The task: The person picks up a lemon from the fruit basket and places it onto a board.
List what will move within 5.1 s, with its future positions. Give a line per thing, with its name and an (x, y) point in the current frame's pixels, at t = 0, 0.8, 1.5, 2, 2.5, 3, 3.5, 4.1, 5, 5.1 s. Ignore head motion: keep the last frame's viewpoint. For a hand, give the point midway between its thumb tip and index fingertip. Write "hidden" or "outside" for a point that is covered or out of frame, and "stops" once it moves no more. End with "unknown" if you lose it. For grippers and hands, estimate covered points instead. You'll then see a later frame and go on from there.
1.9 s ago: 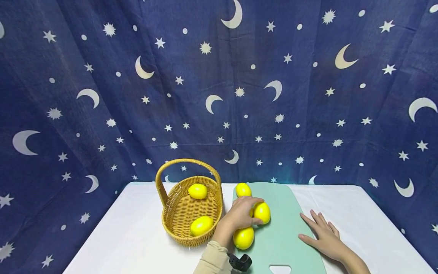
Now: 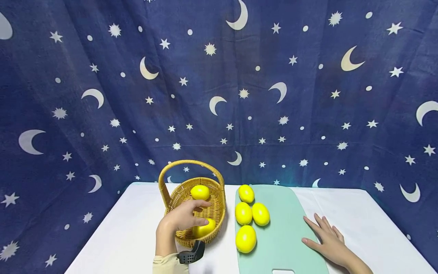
yellow lemon: (204, 228) (206, 219) (208, 217) (210, 214) (209, 213) (209, 211) (213, 214) (232, 228) (236, 233) (236, 234)
left hand: (213, 216) (213, 216) (212, 217) (212, 215) (211, 215) (211, 213) (216, 218) (235, 233) (237, 239) (238, 239)

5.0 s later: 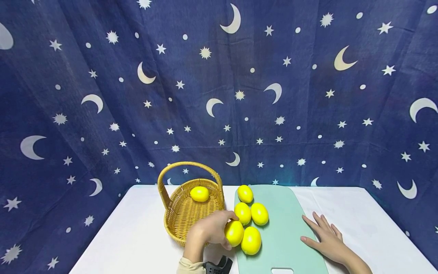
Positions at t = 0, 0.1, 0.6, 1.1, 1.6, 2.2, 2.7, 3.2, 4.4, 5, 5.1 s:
yellow lemon: (234, 233) (235, 234) (237, 236) (239, 237) (241, 239) (243, 239) (243, 238) (244, 238) (225, 250) (217, 260) (217, 260)
yellow lemon: (251, 241) (252, 241) (256, 243) (258, 243) (260, 244) (262, 244) (262, 244) (263, 243) (253, 241) stops
left hand: (235, 238) (236, 239) (239, 241) (240, 243) (242, 244) (243, 244) (244, 243) (245, 241) (218, 221) (225, 264) (226, 265)

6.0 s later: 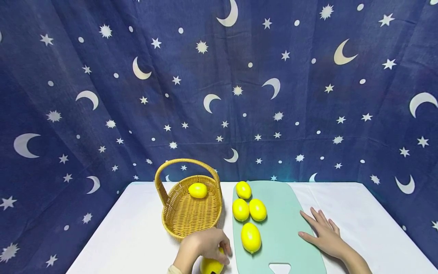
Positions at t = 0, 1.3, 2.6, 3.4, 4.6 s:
yellow lemon: (213, 263) (244, 242) (248, 237) stops
yellow lemon: (251, 237) (260, 238) (267, 236) stops
left hand: (229, 262) (250, 240) (251, 238) (224, 212) (202, 193)

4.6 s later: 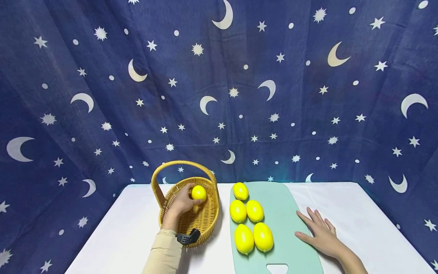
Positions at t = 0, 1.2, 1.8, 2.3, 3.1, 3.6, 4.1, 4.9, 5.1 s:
yellow lemon: (198, 193) (198, 195) (201, 196) (207, 199) (204, 195) (210, 198) (232, 196) (248, 186) (253, 186)
left hand: (200, 194) (200, 196) (203, 197) (208, 198) (206, 195) (213, 198) (235, 197) (252, 187) (257, 187)

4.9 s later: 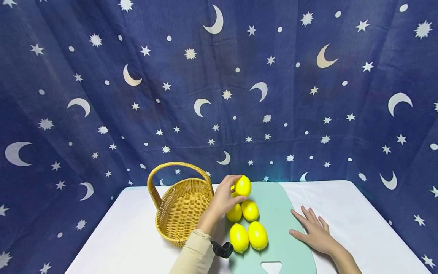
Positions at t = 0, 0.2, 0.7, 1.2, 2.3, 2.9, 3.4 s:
yellow lemon: (242, 186) (247, 185) (249, 188) stops

